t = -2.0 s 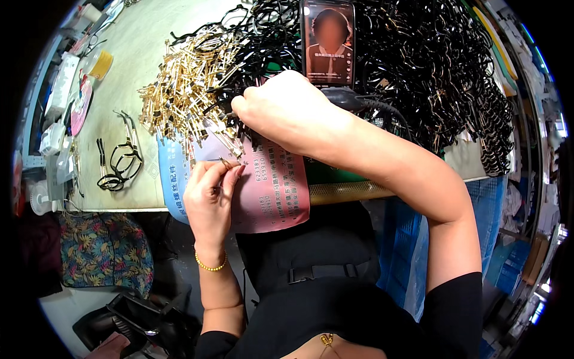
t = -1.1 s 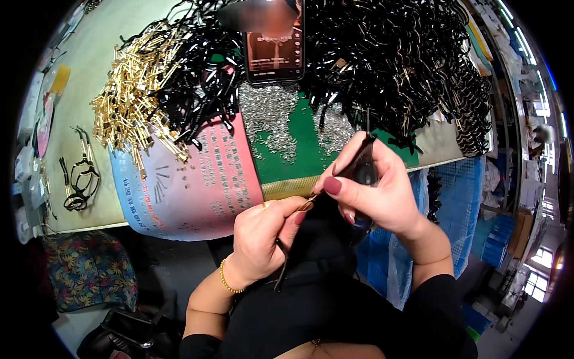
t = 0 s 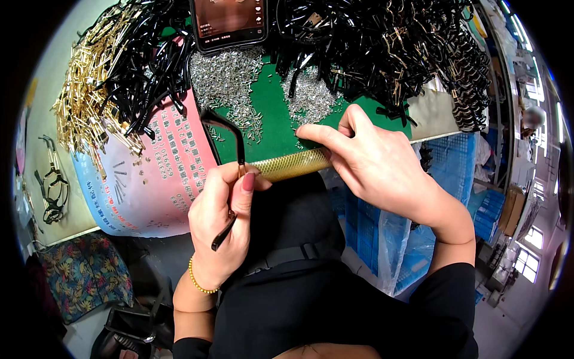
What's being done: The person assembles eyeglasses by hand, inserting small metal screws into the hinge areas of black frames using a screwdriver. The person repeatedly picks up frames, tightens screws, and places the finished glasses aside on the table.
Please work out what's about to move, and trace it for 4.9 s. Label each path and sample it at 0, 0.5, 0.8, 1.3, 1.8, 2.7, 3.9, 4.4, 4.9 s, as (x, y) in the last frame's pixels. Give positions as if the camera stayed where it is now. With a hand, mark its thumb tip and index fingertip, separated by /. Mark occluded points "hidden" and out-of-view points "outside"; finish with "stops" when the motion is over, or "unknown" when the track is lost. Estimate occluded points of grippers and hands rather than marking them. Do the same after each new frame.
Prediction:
black electric screwdriver: (353, 189) (346, 202) (341, 210) (321, 180) (294, 193) (246, 215) hidden hidden (265, 160)
black eyeglass frame: hidden hidden hidden hidden hidden (222, 203) (216, 219) (222, 218) (226, 217)
black and gold temple arm: (226, 229) (228, 200) (236, 197) (268, 218) (147, 212) (177, 248) (156, 146) (167, 158) (178, 169)
black and gold temple arm: (239, 139) (250, 121) (253, 123) (266, 133) (130, 134) (152, 136) (156, 120) (191, 135) (221, 165)
left hand: (247, 176)/(249, 170) (249, 166)/(252, 150) (254, 169)/(254, 149) (247, 169)/(252, 143) (163, 159)/(167, 134) (177, 169)/(183, 147) (185, 148)/(187, 142) (192, 161)/(196, 142) (196, 166)/(196, 149)
right hand: (335, 152)/(308, 132) (332, 154)/(301, 129) (300, 182)/(268, 146) (297, 191)/(285, 154) (418, 70)/(423, 53) (258, 222)/(235, 206) (285, 179)/(228, 159) (278, 172)/(223, 152) (276, 173)/(217, 154)

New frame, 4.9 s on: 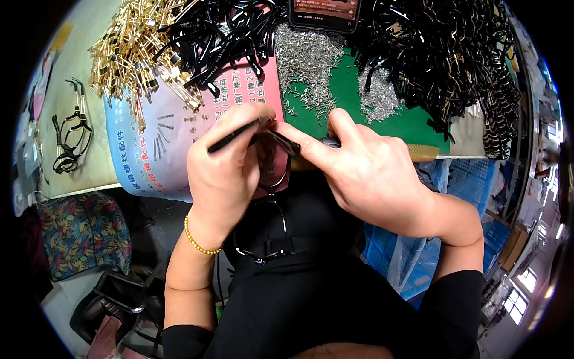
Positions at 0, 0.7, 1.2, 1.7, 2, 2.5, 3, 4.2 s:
black electric screwdriver: (330, 144) (326, 145) (317, 129) (374, 142) (371, 139) hidden hidden hidden
black eyeglass frame: (272, 195) (270, 193) (270, 181) (244, 129) (244, 129) (246, 92) (245, 95) (243, 99)
black and gold temple arm: (235, 135) (248, 113) (238, 100) (119, 145) (164, 178) (233, 218) (224, 223) (196, 216)
black and gold temple arm: (280, 140) (242, 80) (229, 60) (201, 24) (201, 24) (183, 1) outside (186, 5)
left hand: (254, 136)/(261, 118) (262, 116)/(264, 112) (248, 96)/(253, 79) (127, 146)/(133, 109) (179, 161)/(179, 151) (257, 178)/(251, 178) (251, 182)/(246, 176) (261, 200)/(228, 189)
right hand: (334, 159)/(284, 127) (326, 160)/(289, 133) (332, 134)/(316, 104) (369, 157)/(336, 126) (366, 155)/(328, 117) (331, 180)/(283, 155) (320, 174)/(273, 151) (318, 175)/(278, 158)

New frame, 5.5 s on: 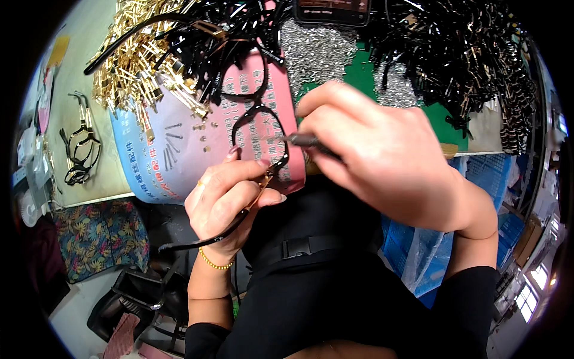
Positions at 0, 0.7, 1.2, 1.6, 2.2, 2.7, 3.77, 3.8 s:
black electric screwdriver: (321, 146) (389, 134) (382, 133) (375, 139) (364, 149) (352, 158) (417, 172) (427, 167)
black eyeglass frame: (257, 102) (252, 102) (254, 101) (254, 100) (252, 103) (239, 162) hidden hidden
black and gold temple arm: (229, 230) (231, 216) (240, 225) (237, 230) (245, 233) hidden hidden hidden
left hand: (285, 195)/(260, 186) (263, 174)/(260, 173) (277, 178)/(262, 181) (278, 182)/(261, 182) (269, 183)/(263, 183) (276, 244)/(259, 233) (104, 72)/(100, 82) (102, 75)/(98, 84)
right hand: (325, 154)/(323, 134) (374, 145)/(347, 119) (376, 143)/(336, 105) (347, 185)/(295, 164) (335, 179)/(290, 164) (337, 174)/(323, 141) (396, 167)/(388, 163) (404, 165)/(397, 161)

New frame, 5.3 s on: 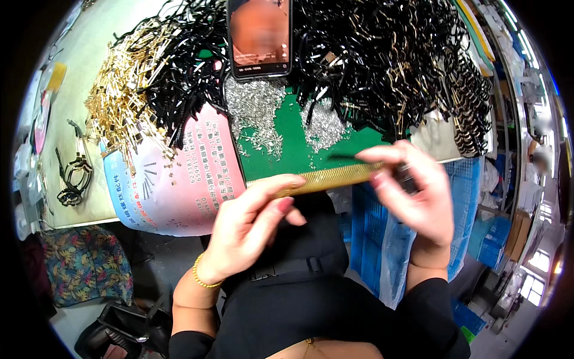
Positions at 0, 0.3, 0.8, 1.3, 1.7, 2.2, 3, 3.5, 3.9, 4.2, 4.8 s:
black electric screwdriver: (405, 178) (378, 195) (322, 247) (376, 211) (366, 216) hidden hidden hidden (325, 189) (341, 211) (207, 96)
black and gold temple arm: (285, 188) (306, 187) (315, 239) (317, 200) (317, 212) (284, 157) (257, 152) (258, 151) (267, 146) (275, 144) (166, 184)
left hand: (285, 201)/(296, 176) (287, 204)/(301, 178) (296, 240)/(317, 215) (282, 218)/(299, 198) (281, 224)/(307, 205) (283, 189)/(283, 169) (261, 187)/(252, 154) (256, 182)/(265, 171) (265, 180)/(272, 169) (270, 183)/(271, 167) (162, 185)/(162, 174)
right hand: (377, 178)/(367, 153) (348, 191)/(338, 179) (332, 247)/(314, 240) (349, 209)/(342, 196) (338, 226)/(330, 209) (348, 182)/(327, 161) (348, 179)/(327, 157) (345, 178)/(323, 156) (310, 192)/(288, 163) (302, 189)/(283, 164) (232, 110)/(230, 94)

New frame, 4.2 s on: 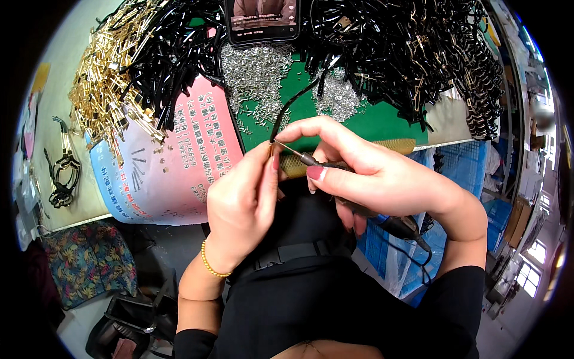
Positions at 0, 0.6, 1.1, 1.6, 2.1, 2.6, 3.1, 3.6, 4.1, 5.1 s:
black electric screwdriver: (359, 197) (199, 68) (429, 141) (403, 136) (369, 169) (359, 176) (362, 151) hidden hidden (371, 211)
black and gold temple arm: (280, 118) (155, 173) (134, 150) (118, 151) (286, 234) (301, 232) (239, 219) (282, 178) (290, 186) (293, 191)
black and gold temple arm: hidden hidden hidden hidden (332, 160) (312, 179) (245, 134) (293, 114) (303, 116) (293, 126)
left hand: (275, 164)/(276, 145) (150, 175)/(150, 162) (129, 161)/(122, 160) (115, 161)/(111, 143) (298, 189)/(294, 182) (296, 194)/(297, 188) (254, 173)/(258, 160) (297, 154)/(304, 139) (306, 162)/(310, 152) (279, 161)/(279, 136)
right hand: (316, 172)/(291, 142) (228, 82)/(226, 62) (389, 141)/(385, 120) (384, 129)/(389, 125) (329, 144)/(331, 145) (326, 185)/(327, 152) (360, 161)/(357, 137) (360, 156)/(338, 133) (358, 152)/(334, 130) (330, 177)/(309, 146)

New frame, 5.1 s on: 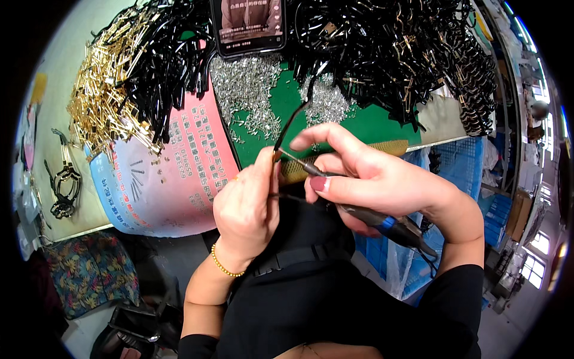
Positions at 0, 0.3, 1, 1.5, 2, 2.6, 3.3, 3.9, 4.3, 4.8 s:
black electric screwdriver: (363, 213) (326, 180) (454, 29) (309, 222) (338, 148) hidden hidden (320, 148) (290, 156) (284, 154)
black eyeglass frame: hidden hidden hidden (227, 197) (222, 175) (220, 174) (235, 215) stops
black and gold temple arm: (287, 197) (243, 197) (147, 195) (156, 234) (199, 178) (133, 129) (187, 136) (197, 136) (217, 140) (223, 127)
black and gold temple arm: (284, 133) (238, 131) (133, 135) (119, 175) (205, 99) (112, 116) (162, 127) (175, 122) (197, 130) (200, 122)
left hand: (273, 168)/(271, 143) (263, 165)/(265, 140) (165, 156)/(167, 135) (164, 180)/(155, 151) (203, 140)/(208, 130) (157, 124)/(154, 108) (199, 147)/(200, 132) (206, 148)/(212, 139) (215, 158)/(219, 145) (214, 155)/(211, 150)
right hand: (321, 181)/(300, 152) (322, 194)/(316, 142) (446, 27)/(444, 38) (258, 223)/(263, 223) (329, 166)/(293, 138) (327, 165)/(283, 137) (327, 163)/(289, 140) (317, 166)/(264, 143) (299, 172)/(242, 160) (293, 167)/(237, 154)

